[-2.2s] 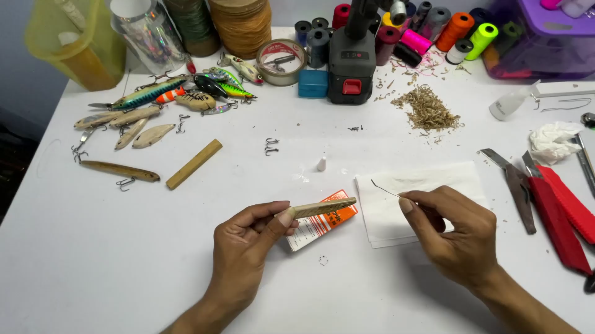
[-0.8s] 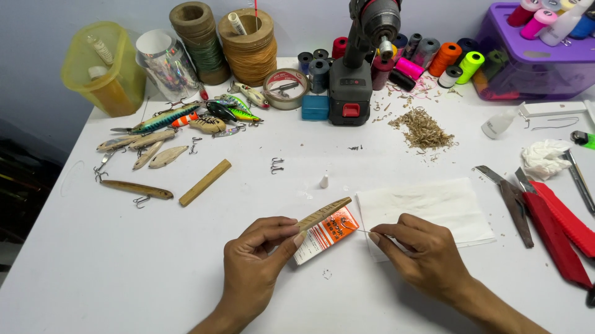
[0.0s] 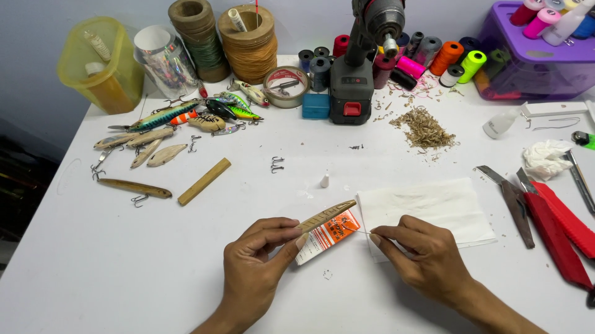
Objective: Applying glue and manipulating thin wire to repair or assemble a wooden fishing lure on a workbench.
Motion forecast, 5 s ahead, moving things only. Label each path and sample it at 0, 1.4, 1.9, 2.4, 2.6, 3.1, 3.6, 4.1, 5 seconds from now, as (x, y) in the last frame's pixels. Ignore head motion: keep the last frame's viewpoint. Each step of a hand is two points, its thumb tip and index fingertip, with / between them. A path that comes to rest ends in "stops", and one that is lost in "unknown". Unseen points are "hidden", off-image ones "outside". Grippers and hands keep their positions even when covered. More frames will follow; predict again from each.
carved wooden lure body with stripes: (325, 215) (334, 226) (325, 217) (324, 216) (324, 217) (325, 218) (332, 223) (331, 222) (323, 216)
left hand: (302, 241)/(301, 229) (306, 252)/(310, 245) (300, 243)/(301, 235) (299, 241)/(301, 233) (299, 242)/(301, 234) (301, 242)/(302, 236) (306, 247)/(308, 237) (306, 247)/(306, 239) (299, 241)/(300, 233)
right hand: (377, 239)/(374, 233) (379, 238)/(378, 229) (388, 235)/(387, 231) (380, 240)/(375, 232) (381, 237)/(377, 229) (377, 241)/(373, 234) (377, 239)/(376, 231) (377, 239)/(376, 232) (385, 235)/(382, 231)

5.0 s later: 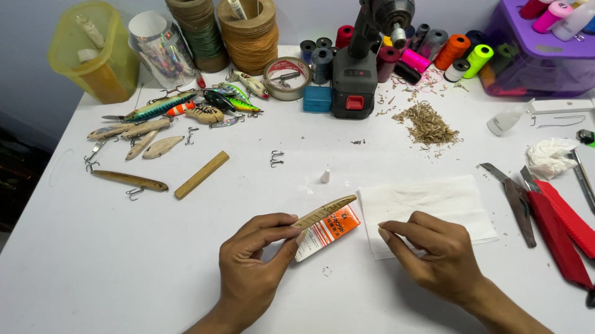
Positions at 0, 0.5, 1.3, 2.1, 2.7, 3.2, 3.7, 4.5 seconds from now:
carved wooden lure body with stripes: (324, 212) (327, 214) (334, 222) (331, 219) (323, 211) (319, 210) (321, 210) (332, 223)
thin bent metal wire: (370, 224) (361, 229) (355, 233) (362, 226) (378, 215) (364, 227) (366, 226) (352, 234)
left hand: (299, 237)/(300, 229) (299, 240)/(301, 232) (305, 245)/(309, 238) (305, 243)/(306, 235) (296, 237)/(297, 230) (295, 231)/(292, 219) (295, 233)/(292, 221) (307, 245)/(307, 234)
right hand: (386, 233)/(384, 228) (379, 237)/(374, 231) (371, 241)/(367, 233) (378, 236)/(375, 226) (395, 226)/(394, 216) (381, 233)/(379, 229) (384, 232)/(381, 228) (370, 244)/(368, 233)

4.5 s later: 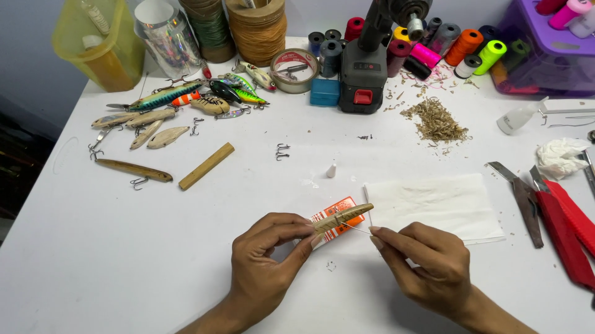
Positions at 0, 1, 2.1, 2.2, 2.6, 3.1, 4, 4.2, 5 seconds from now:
carved wooden lure body with stripes: (339, 218) (337, 219) (323, 200) (322, 200) (323, 203) (327, 205) (339, 216) stops
thin bent metal wire: (359, 229) (358, 231) (372, 221) (371, 222) (370, 224) (377, 223) (362, 230) (374, 219) (369, 220)
left hand: (314, 239)/(314, 229) (309, 237)/(312, 234) (297, 223)/(297, 209) (296, 222)/(296, 209) (296, 223)/(296, 209) (301, 228)/(304, 220) (312, 237)/(313, 230) stops
right hand: (377, 240)/(376, 230) (376, 241)/(376, 233) (391, 229)/(388, 222) (390, 230)/(384, 221) (388, 232)/(383, 225) (396, 231)/(392, 224) (381, 239)/(377, 230) (392, 228)/(389, 218) (388, 228)/(385, 218)

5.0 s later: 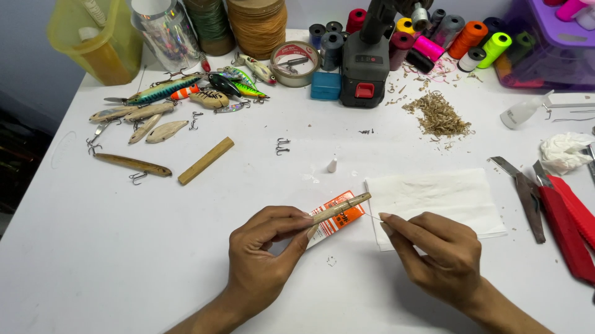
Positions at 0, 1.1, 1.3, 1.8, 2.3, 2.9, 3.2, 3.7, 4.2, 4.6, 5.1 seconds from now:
carved wooden lure body with stripes: (338, 209) (308, 179) (312, 183) (321, 191) (320, 184) (281, 153) (300, 172) (313, 188) (315, 184) (314, 185) (318, 190)
thin bent metal wire: (370, 215) (365, 230) (350, 240) (343, 247) stops
small translucent glue bottle: (518, 113) (518, 113) (518, 113) (518, 113) (518, 113) (518, 113) (518, 113) (518, 113) (520, 109) (500, 133) (412, 213)
left hand: (311, 232)/(311, 221) (281, 208)/(283, 198) (285, 213)/(289, 209) (299, 223)/(306, 217) (296, 209)/(299, 202) (249, 170)/(250, 159) (270, 183)/(269, 172) (282, 195)/(282, 184) (282, 190)/(282, 179) (286, 193)/(284, 185) (290, 197)/(288, 191)
right hand: (390, 224)/(386, 214) (373, 246)/(374, 241) (358, 253)/(364, 253) (345, 256)/(362, 262) (343, 259)/(361, 256) (458, 189)/(465, 193) (535, 170)/(546, 167) (521, 123)/(552, 106) (511, 96)/(527, 119) (491, 119)/(489, 138) (399, 224)/(420, 230)

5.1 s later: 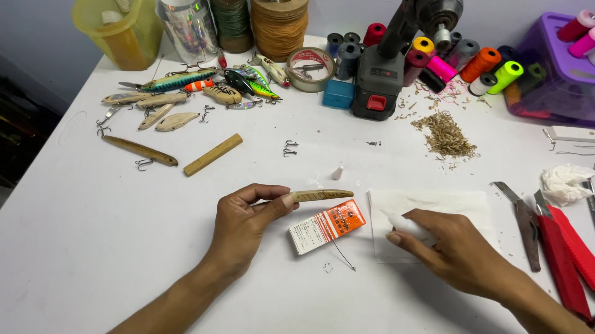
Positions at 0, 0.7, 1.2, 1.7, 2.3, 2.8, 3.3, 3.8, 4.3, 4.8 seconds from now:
small translucent glue bottle: (409, 227) (388, 231) (386, 230) (386, 230) (388, 231) (402, 227) (503, 159) (515, 150) stops
left hand: (291, 199)/(289, 193) (298, 204)/(295, 197) (296, 203)/(295, 198) (295, 203)/(295, 197) (296, 204)/(295, 197) (296, 201)/(295, 195) (299, 204)/(298, 194) (300, 206)/(299, 195) (296, 204)/(297, 189) (298, 204)/(300, 186)
right hand: (396, 238)/(415, 245) (374, 242)/(381, 228) (374, 241)/(387, 237) (374, 241)/(388, 235) (374, 241)/(389, 234) (383, 237)/(386, 222) (496, 153)/(499, 162) (503, 146)/(513, 163) (500, 147)/(515, 168) (507, 170)/(509, 159)

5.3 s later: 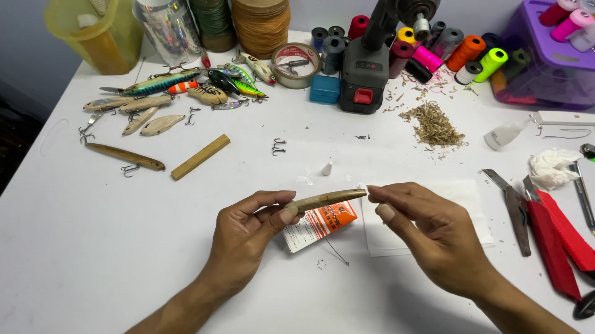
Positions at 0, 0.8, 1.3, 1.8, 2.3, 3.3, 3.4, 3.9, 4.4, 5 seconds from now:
carved wooden lure body with stripes: (329, 199) (321, 205) (314, 199) (317, 201) (321, 205) (322, 207) (325, 209) (329, 213) stops
thin bent metal wire: (337, 251) (337, 251) (327, 244) (363, 222) (359, 224) (357, 223) (358, 223) (355, 219) (349, 224) (353, 220)
left hand: (291, 213)/(295, 195) (291, 218)/(292, 209) (290, 218)/(288, 214) (292, 222)/(292, 210) (296, 224)/(295, 218) (297, 226)/(297, 218) (300, 227)/(299, 221) (303, 231)/(304, 225) (303, 231)/(304, 225) (301, 228)/(306, 219)
right hand: (385, 212)/(369, 191) (362, 236)/(360, 223) (337, 254)/(341, 250) (377, 233)/(378, 232) (372, 231)/(376, 235) (372, 231)/(375, 234) (373, 230)/(375, 233) (372, 227)/(371, 229) (362, 231)/(364, 232) (367, 227)/(368, 230)

